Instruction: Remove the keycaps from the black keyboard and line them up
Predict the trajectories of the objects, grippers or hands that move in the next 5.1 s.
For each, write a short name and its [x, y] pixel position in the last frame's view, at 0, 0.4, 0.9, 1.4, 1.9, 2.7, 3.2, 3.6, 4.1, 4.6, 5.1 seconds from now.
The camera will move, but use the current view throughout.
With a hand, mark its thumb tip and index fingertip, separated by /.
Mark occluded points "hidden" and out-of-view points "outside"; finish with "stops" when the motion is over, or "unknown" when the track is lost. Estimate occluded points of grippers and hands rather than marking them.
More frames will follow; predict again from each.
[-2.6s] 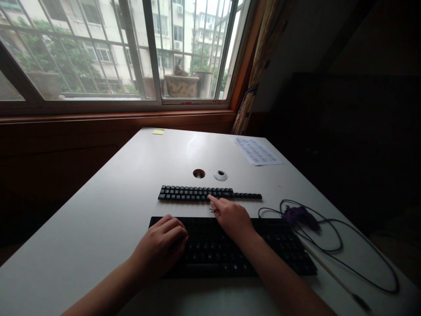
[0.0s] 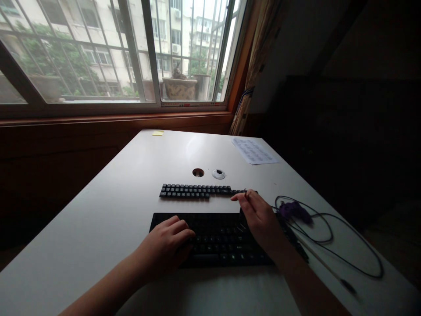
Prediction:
wire keycap puller: [242, 209] [234, 216] [225, 221] [232, 217] [231, 217] [224, 225] [213, 236] [210, 241] [204, 248] stops
black keycap: hidden hidden hidden hidden [221, 235] [207, 228] [194, 229] [190, 228] [188, 231] [187, 231] [186, 227]
left hand: [188, 245]/[197, 239] [188, 243]/[195, 241] [188, 242]/[193, 240] [189, 240]/[193, 239] [188, 241]/[194, 240] [192, 238]/[195, 233] [193, 238]/[193, 227] [191, 232]/[190, 228] [190, 232]/[191, 227] [190, 232]/[190, 226] [189, 230]/[184, 222]
right hand: [242, 196]/[234, 200] [226, 212]/[230, 222] [219, 218]/[225, 228] [227, 210]/[228, 220] [229, 205]/[228, 216] [222, 221]/[219, 226] [211, 241]/[207, 238] [207, 249]/[202, 244] [202, 256]/[199, 253] stops

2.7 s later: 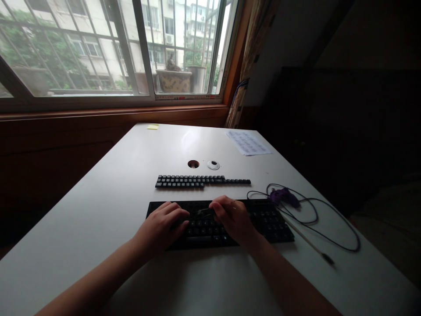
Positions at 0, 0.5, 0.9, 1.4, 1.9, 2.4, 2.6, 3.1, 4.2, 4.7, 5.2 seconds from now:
wire keycap puller: [216, 209] [205, 218] [202, 223] [197, 229] [197, 230] [197, 230] [198, 229] [211, 220] [214, 224] stops
black keycap: [200, 212] [188, 213] [184, 212] [182, 215] [181, 215] [181, 211] [180, 209] [184, 213] [187, 224] stops
left hand: [186, 222]/[190, 218] [187, 222]/[187, 213] [186, 216]/[184, 213] [185, 216]/[185, 212] [184, 217]/[185, 212] [183, 215]/[179, 208] [181, 213]/[178, 204] [183, 212]/[182, 203] [189, 221]/[185, 218] [188, 220]/[188, 218] [188, 224]/[187, 217]
right hand: [214, 205]/[212, 210] [203, 222]/[200, 220] [200, 229]/[195, 225] [195, 236]/[193, 233] [195, 236]/[192, 234] [197, 236]/[192, 234] [198, 233]/[193, 233] [211, 220]/[200, 215] [195, 231]/[190, 226] stops

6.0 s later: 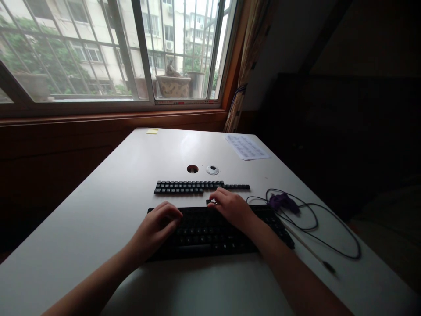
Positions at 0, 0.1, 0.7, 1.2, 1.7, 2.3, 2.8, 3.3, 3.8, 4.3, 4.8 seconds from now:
black keycap: [209, 202] [209, 201] [208, 197] [208, 197] [206, 191] stops
left hand: [179, 220]/[181, 220] [178, 222]/[182, 222] [180, 223]/[184, 225] [180, 224]/[184, 226] stops
right hand: [210, 204]/[212, 202] [210, 203]/[212, 200] [211, 199]/[211, 193] [213, 201]/[208, 198] [215, 198]/[206, 191] [216, 199]/[208, 195] [214, 196]/[207, 191] [215, 199]/[204, 192] stops

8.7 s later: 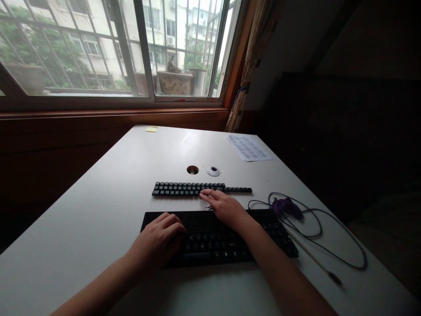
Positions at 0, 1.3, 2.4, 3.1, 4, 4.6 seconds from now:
wire keycap puller: [211, 208] hidden [213, 204] [217, 202] [240, 213] [232, 221]

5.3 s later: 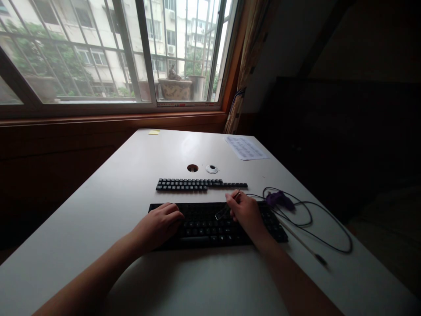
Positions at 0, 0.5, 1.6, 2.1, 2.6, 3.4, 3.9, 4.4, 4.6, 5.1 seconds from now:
wire keycap puller: [231, 202] [227, 207] [216, 210] [207, 222] [204, 225] [203, 228] [199, 230] [196, 234] [194, 234] [192, 235]
black keycap: hidden hidden [193, 215] [187, 217] [186, 218] [183, 218] [183, 215] stops
left hand: [179, 221]/[185, 221] [178, 222]/[184, 222] [185, 220]/[189, 216] [187, 216]/[186, 214] [186, 219]/[187, 213] [185, 220]/[186, 207] [184, 215]/[185, 202] [184, 213]/[182, 202] [184, 211]/[179, 205] [181, 208]/[176, 208]
right hand: [227, 195]/[230, 205] [221, 202]/[227, 212] [215, 208]/[214, 211] [205, 226]/[200, 220] [204, 230]/[198, 224] [204, 235]/[196, 228] [202, 238]/[194, 231] [200, 245]/[189, 240] [197, 244]/[186, 238] [196, 244]/[185, 238]

